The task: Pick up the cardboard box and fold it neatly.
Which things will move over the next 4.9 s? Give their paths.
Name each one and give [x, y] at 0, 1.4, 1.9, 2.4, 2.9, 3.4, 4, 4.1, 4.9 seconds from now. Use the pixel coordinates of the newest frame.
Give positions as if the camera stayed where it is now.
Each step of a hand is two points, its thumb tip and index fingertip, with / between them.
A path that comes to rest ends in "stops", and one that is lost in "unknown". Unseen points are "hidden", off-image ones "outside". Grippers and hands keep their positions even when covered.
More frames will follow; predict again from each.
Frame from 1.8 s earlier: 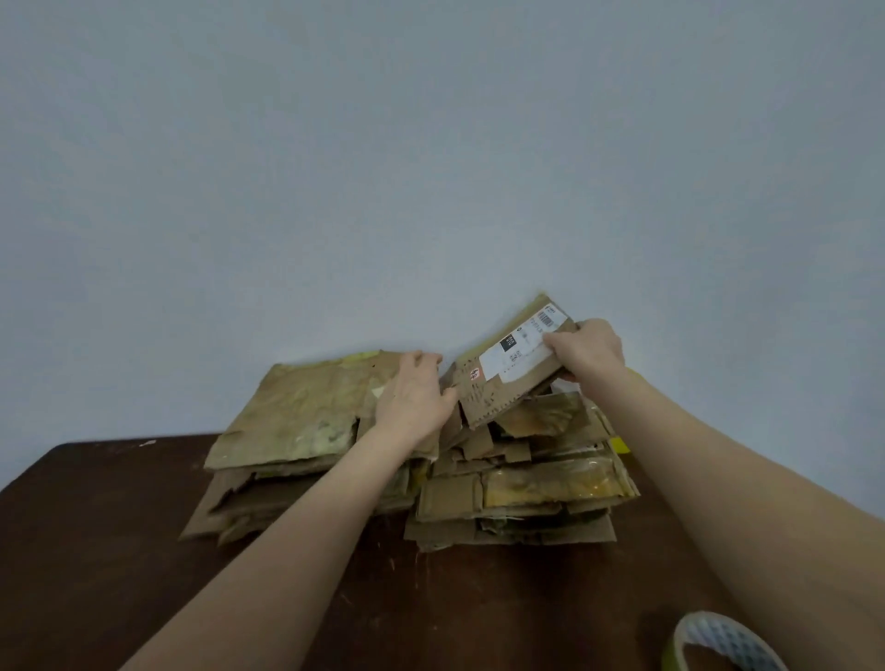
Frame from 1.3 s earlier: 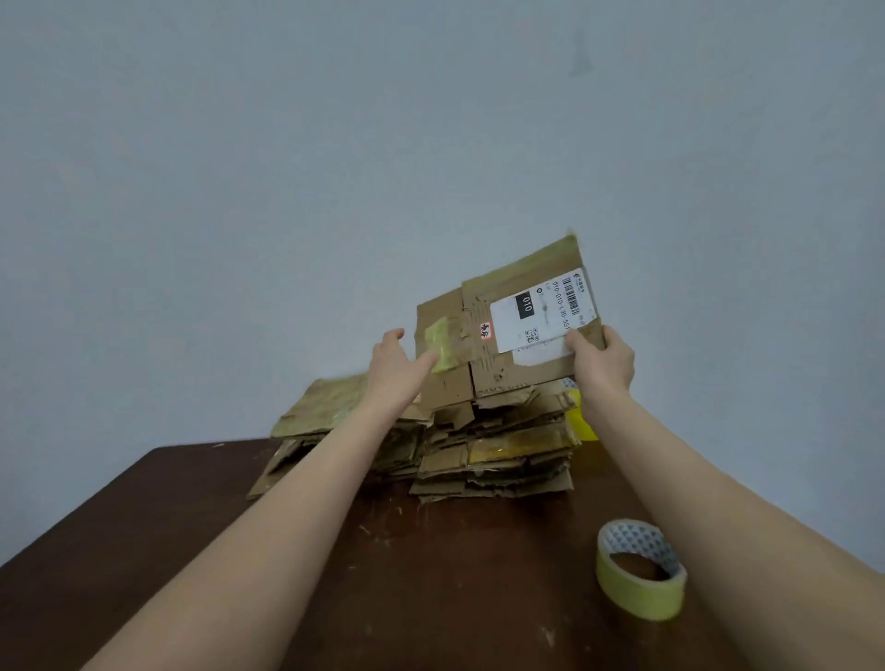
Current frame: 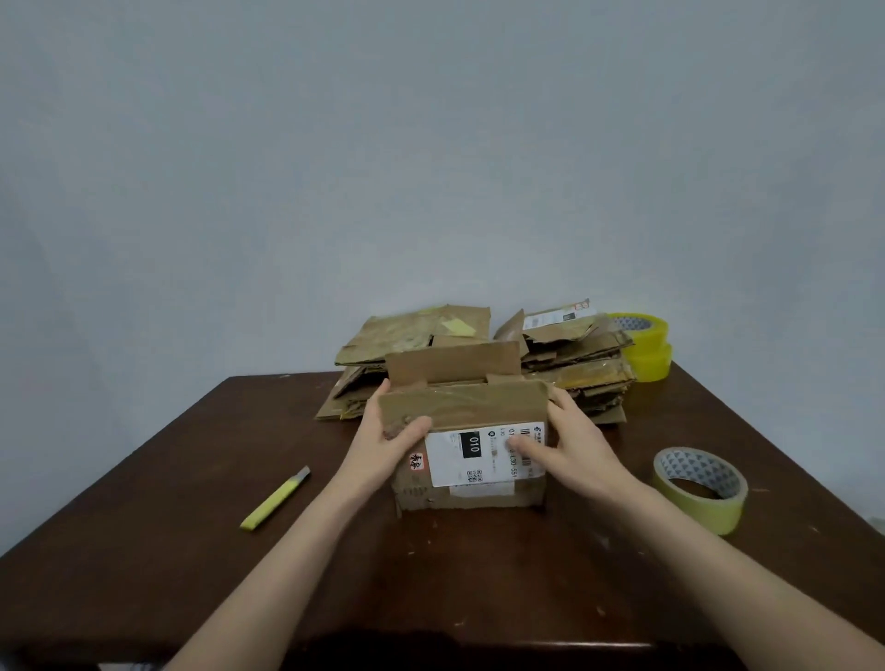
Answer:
pale yellowish roll of clear tape: [698, 490] [698, 490] [691, 493] [489, 340] [461, 352] [460, 367] [471, 371] [469, 370] [529, 368]
left hand: [433, 419]/[398, 375] [462, 411]/[466, 383] [466, 408]/[463, 386] [422, 350]/[440, 364] [424, 337]/[423, 349] [370, 357]/[375, 371] [375, 394]/[377, 412] [384, 421]/[395, 432] [476, 433]/[455, 380]
right hand: [508, 432]/[514, 393] [468, 425]/[482, 381] [640, 482]/[673, 479] [517, 304]/[494, 314] [458, 308]/[452, 324] [414, 350]/[418, 343] [422, 350]/[424, 349] [422, 349]/[424, 349] [491, 340]/[498, 331]

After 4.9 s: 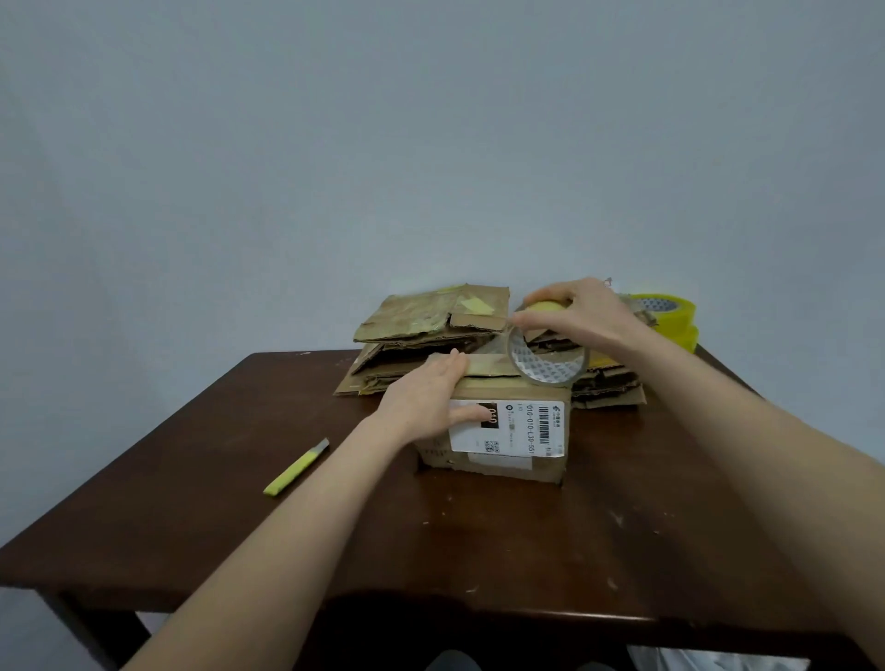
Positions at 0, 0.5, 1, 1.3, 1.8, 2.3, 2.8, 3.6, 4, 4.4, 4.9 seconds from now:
small cardboard box with white shipping label: [498, 418] [536, 416] [504, 437] [468, 437] [469, 435] [459, 434] [449, 431] [437, 417] [437, 417] [437, 417] [430, 422]
pale yellowish roll of clear tape: [548, 346] [595, 354] [530, 381] [480, 375] [564, 396] [566, 428] [555, 425] [539, 440] [542, 439] [552, 442] [566, 431]
yellow utility knife: [296, 468] [296, 468] [296, 468] [296, 468] [296, 468] [296, 468] [296, 468] [296, 468] [300, 468] [413, 348] [497, 381]
left hand: [492, 409]/[472, 357] [462, 376]/[460, 354] [512, 449]/[490, 372] [473, 447]/[456, 382] [466, 452]/[458, 382] [535, 447]/[516, 385] [518, 442]/[516, 386] [423, 402]/[418, 382] [300, 463]/[305, 463] [420, 347]/[416, 345] [493, 378]/[500, 382]
right hand: [509, 315]/[516, 307] [548, 327]/[554, 325] [500, 356]/[507, 339] [463, 354]/[477, 337] [516, 371]/[521, 372] [524, 408]/[529, 393] [533, 381]/[539, 390] [504, 397]/[516, 399] [520, 396]/[523, 402] [519, 399]/[541, 418] [536, 404]/[545, 409]

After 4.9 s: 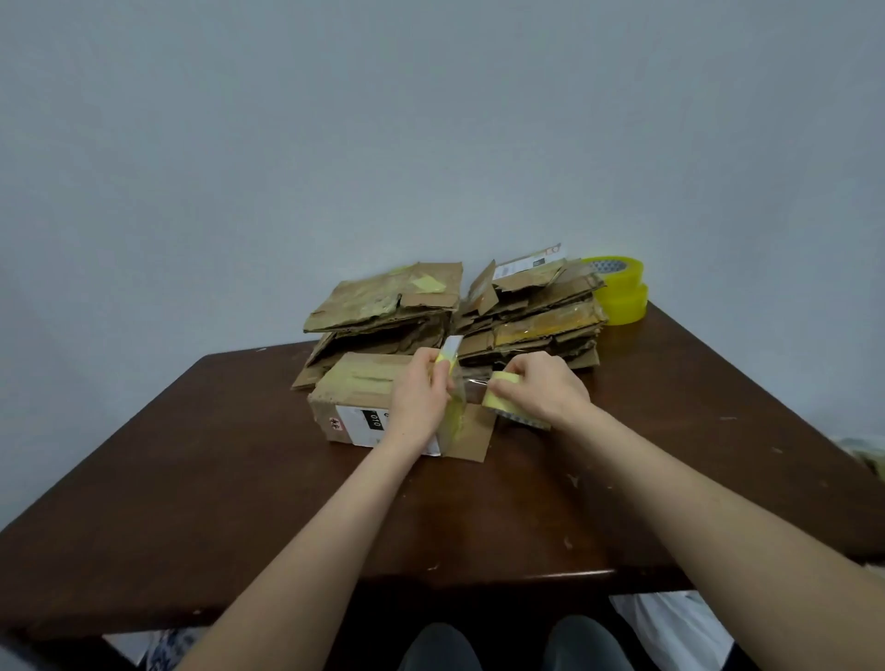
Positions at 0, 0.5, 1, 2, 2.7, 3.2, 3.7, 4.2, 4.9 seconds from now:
small cardboard box with white shipping label: [387, 405] [393, 404] [394, 401] [401, 398] [396, 396] [403, 393] [403, 393] [403, 392] [390, 400]
pale yellowish roll of clear tape: [517, 400] [526, 403] [523, 406] [519, 410] [539, 417] [624, 392] [613, 392] [668, 444] [668, 444]
yellow utility knife: [445, 357] [443, 361] [455, 384] [467, 384] [504, 418] [532, 443] [520, 455] stops
left hand: [443, 354]/[450, 358] [443, 360]/[448, 367] [457, 376]/[457, 373] [466, 380]/[465, 375] [460, 390]/[456, 385] [556, 379]/[553, 362] [578, 346]/[575, 353] [362, 326]/[365, 322] [360, 363]/[335, 393]
right hand: [489, 376]/[500, 380] [501, 379]/[521, 364] [505, 369]/[506, 374] [507, 371]/[504, 377] [525, 362]/[519, 375] [603, 337]/[601, 346] [590, 348]/[592, 345] [483, 346]/[486, 333] [435, 369]/[450, 385]

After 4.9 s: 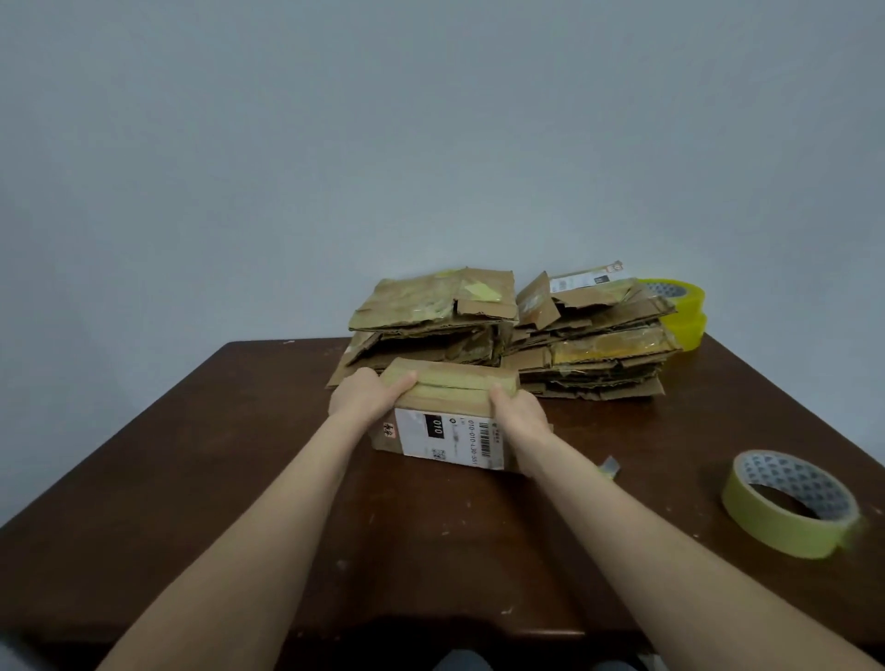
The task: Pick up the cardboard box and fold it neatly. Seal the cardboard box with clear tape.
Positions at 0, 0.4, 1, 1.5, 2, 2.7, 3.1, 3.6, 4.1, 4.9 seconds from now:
small cardboard box with white shipping label: [445, 414] [366, 378] [260, 381] [259, 358] [267, 343] stops
larger plain cardboard box with old tape: [436, 297] [436, 297] [436, 297] [436, 297] [428, 298] [425, 257] [438, 384] [450, 400] [444, 400] [433, 420]
left hand: [413, 370]/[381, 399] [258, 333]/[269, 370] [223, 430]/[189, 383] [238, 382]/[213, 362] [336, 297]/[318, 296] [332, 305]/[332, 272] [351, 446]/[335, 386] [415, 391]/[387, 331] [408, 335]/[337, 279] [397, 367]/[405, 351]
right hand: [496, 385]/[505, 402] [426, 387]/[443, 366] [273, 409]/[289, 383] [270, 391]/[272, 363] [446, 270]/[450, 244] [479, 254]/[499, 265] [478, 440]/[528, 346] [487, 410]/[497, 338] [480, 372]/[520, 305] [472, 413]/[478, 339]

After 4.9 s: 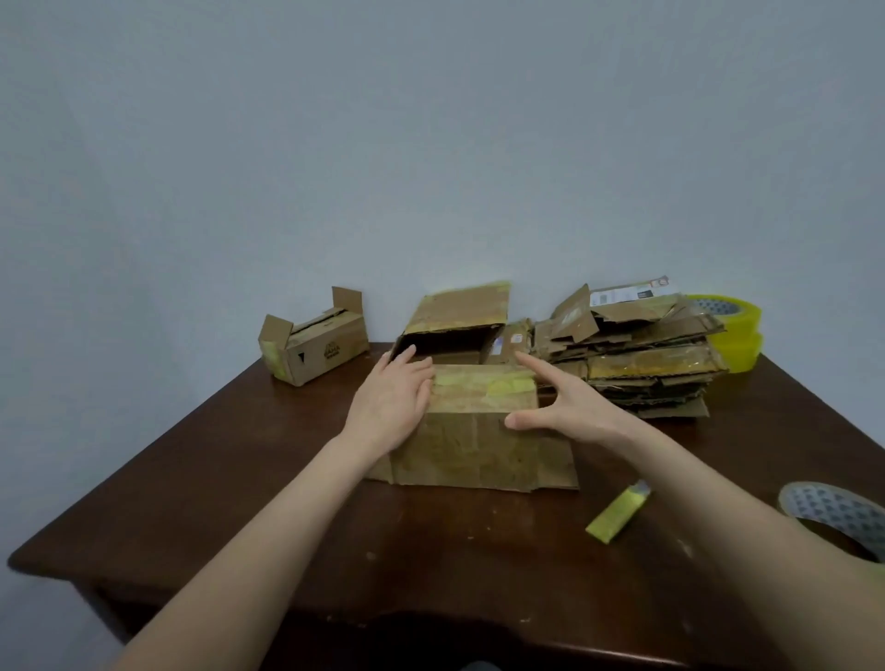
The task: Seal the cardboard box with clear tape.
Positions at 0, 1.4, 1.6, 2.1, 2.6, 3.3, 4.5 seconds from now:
larger plain cardboard box with old tape: [463, 426] [471, 432] [482, 433] stops
pale yellowish roll of clear tape: [835, 523] [835, 523] [835, 523] [694, 409] [556, 325] [512, 363] [501, 340]
left hand: [431, 373]/[440, 358] [611, 382]/[611, 350] [711, 457]/[720, 423] [651, 391]/[642, 397] [542, 314]/[509, 290] [508, 316]/[510, 314] [362, 335]/[370, 352]
right hand: [501, 422]/[511, 350] [636, 434]/[644, 386] [734, 464]/[759, 438] [719, 413]/[720, 384] [570, 345]/[570, 340] [511, 364]/[510, 360] [466, 316]/[469, 312]

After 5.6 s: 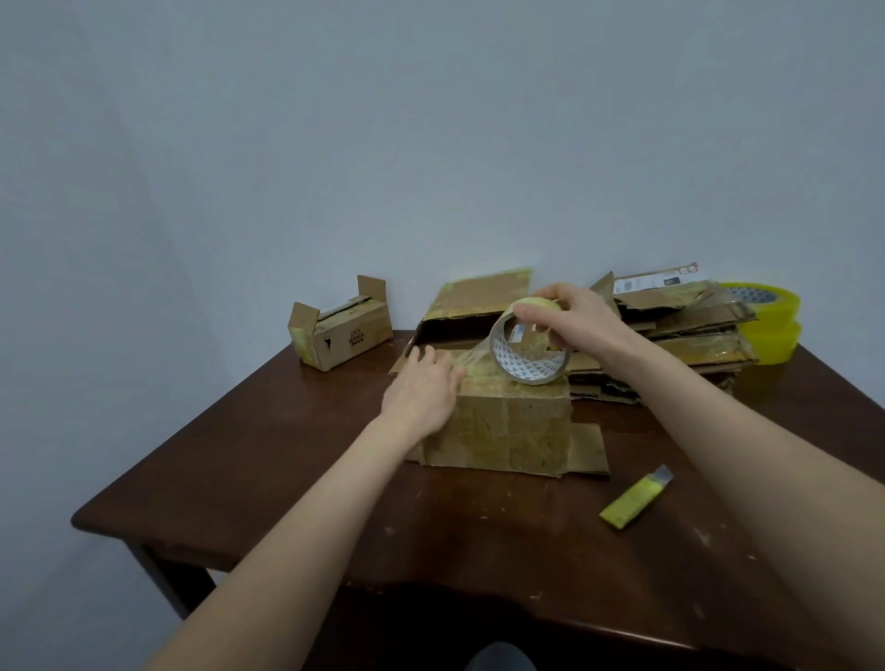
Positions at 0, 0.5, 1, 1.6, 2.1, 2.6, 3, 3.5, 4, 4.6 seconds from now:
larger plain cardboard box with old tape: [491, 418] [502, 416] [502, 415] [481, 413] [477, 410] [477, 404] stops
pale yellowish roll of clear tape: [530, 343] [552, 343] [617, 376] [596, 396] [592, 401] [648, 434] [644, 431] [647, 434] [640, 452] [642, 452]
yellow utility knife: [636, 497] [636, 497] [636, 497] [636, 497] [636, 497] [636, 497] [636, 497] [611, 504] [575, 354] [553, 397]
left hand: [460, 364]/[446, 361] [517, 414]/[498, 345] [514, 415]/[508, 357] [548, 411]/[501, 360] [552, 414]/[557, 348] [538, 406]/[551, 347] [608, 437]/[606, 413] [594, 503]/[581, 497] [572, 352]/[557, 363] [555, 391]/[544, 408]
right hand: [512, 305]/[522, 299] [526, 308]/[534, 302] [568, 353]/[572, 353] [573, 352]/[574, 352] [576, 353]/[581, 370] [603, 389]/[626, 411] [606, 377]/[609, 387] [602, 380]/[612, 384] [592, 399]/[599, 401] [603, 384]/[605, 398]

